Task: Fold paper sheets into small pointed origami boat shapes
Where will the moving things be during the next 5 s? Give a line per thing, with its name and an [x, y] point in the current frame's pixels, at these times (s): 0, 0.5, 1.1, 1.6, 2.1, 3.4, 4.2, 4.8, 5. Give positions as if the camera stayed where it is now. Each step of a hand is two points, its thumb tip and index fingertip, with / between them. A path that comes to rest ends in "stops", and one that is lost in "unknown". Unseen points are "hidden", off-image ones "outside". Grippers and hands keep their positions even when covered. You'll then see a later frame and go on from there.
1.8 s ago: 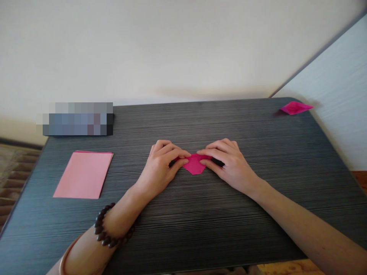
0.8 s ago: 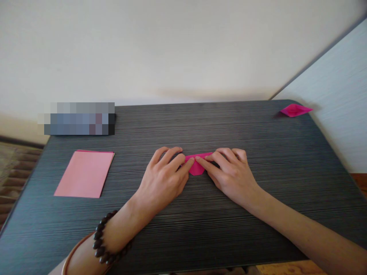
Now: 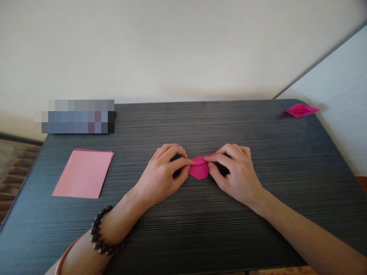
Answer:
magenta paper being folded: [199, 166] [199, 169] [199, 169] [198, 169] [199, 169] [199, 168] [203, 164] [199, 156] [199, 154]
left hand: [187, 166]/[194, 164] [191, 166]/[192, 168] [194, 161]/[191, 158] [181, 163]/[192, 159] [171, 164]/[192, 159] [190, 162]/[190, 160] [198, 165]/[198, 160] [185, 166]/[194, 163] [185, 165]/[192, 162]
right hand: [210, 163]/[205, 161] [205, 162]/[206, 164] [204, 162]/[206, 163] [204, 163]/[205, 163] [205, 163]/[206, 164] [223, 158]/[207, 152] [209, 165]/[211, 163] [215, 160]/[208, 163] [214, 161]/[208, 162]

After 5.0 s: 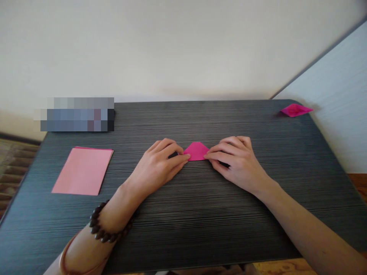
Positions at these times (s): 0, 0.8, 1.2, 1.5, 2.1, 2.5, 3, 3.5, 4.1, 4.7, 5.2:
left hand: [184, 162]/[190, 159] [186, 160]/[186, 158] [186, 155]/[181, 155] [185, 155]/[179, 154] [181, 152]/[180, 151] [180, 155]/[195, 157] [184, 159]/[199, 157] [182, 158]/[193, 158] [190, 157]/[190, 157] [181, 156]/[183, 156] [173, 156]/[182, 157]
right hand: [212, 158]/[206, 160] [212, 154]/[211, 155] [213, 155]/[214, 157] [212, 155]/[215, 157] [215, 154]/[215, 154] [216, 154]/[214, 155] [207, 155]/[205, 152] [209, 156]/[208, 158] stops

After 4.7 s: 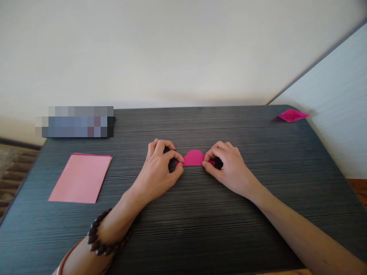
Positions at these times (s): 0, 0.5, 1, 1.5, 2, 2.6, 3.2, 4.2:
magenta paper being folded: [194, 159] [194, 159] [195, 159] [196, 160] [196, 160] [192, 158] [188, 160] [197, 168]
left hand: [179, 163]/[182, 162] [172, 162]/[181, 163] [189, 162]/[194, 159] [188, 161]/[193, 158] [188, 162]/[193, 158] [190, 162]/[192, 148] [197, 166]/[193, 149] [205, 171]/[203, 168]
right hand: [205, 162]/[207, 164] [205, 163]/[207, 164] [205, 163]/[205, 162] [215, 162]/[206, 159] [207, 165]/[205, 157] [216, 163]/[206, 155] [205, 165]/[200, 159] [217, 163]/[217, 167]

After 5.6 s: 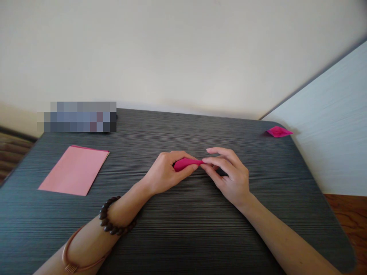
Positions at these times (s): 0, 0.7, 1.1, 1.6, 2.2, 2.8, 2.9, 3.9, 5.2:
magenta paper being folded: [185, 163] [187, 166] [186, 164] [186, 163] [194, 151] [189, 154] [191, 153] [183, 163] [178, 179]
left hand: [197, 166]/[200, 163] [195, 168]/[199, 167] [195, 166]/[197, 162] [196, 166]/[196, 159] [186, 155]/[178, 152] [189, 159]/[184, 153] [188, 157]/[179, 154] [193, 168]/[196, 166] [195, 169]/[195, 179]
right hand: [206, 167]/[204, 164] [204, 166]/[203, 167] [206, 164]/[209, 160] [205, 165]/[203, 166] [213, 157]/[213, 158] [210, 161]/[209, 161] [211, 159]/[211, 159] [203, 169]/[204, 166] [202, 176]/[196, 174]

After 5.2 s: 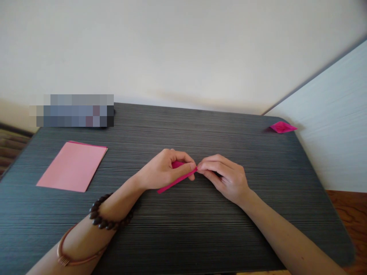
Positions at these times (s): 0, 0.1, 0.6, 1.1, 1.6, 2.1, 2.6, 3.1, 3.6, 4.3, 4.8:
magenta paper being folded: [178, 176] [177, 176] [182, 167] [182, 168] [196, 160] [209, 158] [211, 161] [203, 160] [209, 162] [210, 162] [213, 163]
left hand: [196, 166]/[196, 176] [196, 167]/[195, 178] [195, 169]/[195, 174] [195, 169]/[196, 174] [193, 164]/[195, 162] [191, 156]/[182, 154] [192, 159]/[191, 156] [189, 159]/[191, 160] [191, 159]/[190, 155] [191, 158]/[192, 157] [193, 164]/[193, 164]
right hand: [203, 172]/[197, 170] [203, 175]/[196, 173] [205, 168]/[202, 169] [200, 171]/[202, 178] [210, 163]/[208, 161] [209, 163]/[208, 156] [208, 165]/[206, 159] [210, 163]/[203, 162] [206, 164]/[203, 159] [205, 164]/[204, 158] [206, 166]/[203, 161]

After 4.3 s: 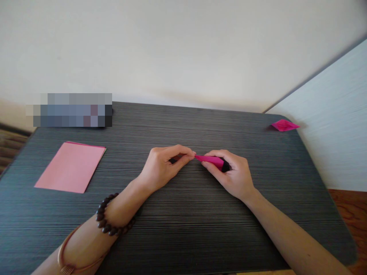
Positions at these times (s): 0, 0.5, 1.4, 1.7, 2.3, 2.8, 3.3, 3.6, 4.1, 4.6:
magenta paper being folded: [212, 161] [215, 163] [203, 149] [203, 146] [201, 149] [197, 149] [197, 152] [196, 153] [200, 156] [203, 163]
left hand: [192, 158]/[194, 157] [194, 164]/[195, 164] [185, 150]/[186, 155] [186, 148]/[185, 152] [188, 154]/[186, 158] [184, 156]/[180, 160] [186, 157]/[179, 164] [190, 163]/[191, 140] [193, 164]/[196, 152] [199, 181]/[204, 155]
right hand: [206, 164]/[205, 158] [208, 166]/[205, 160] [208, 161]/[211, 148] [223, 150]/[212, 153] [217, 153]/[212, 158] [214, 155]/[213, 163] [213, 155]/[215, 164] [212, 157]/[213, 167] [209, 168]/[208, 164] [205, 170]/[206, 168]

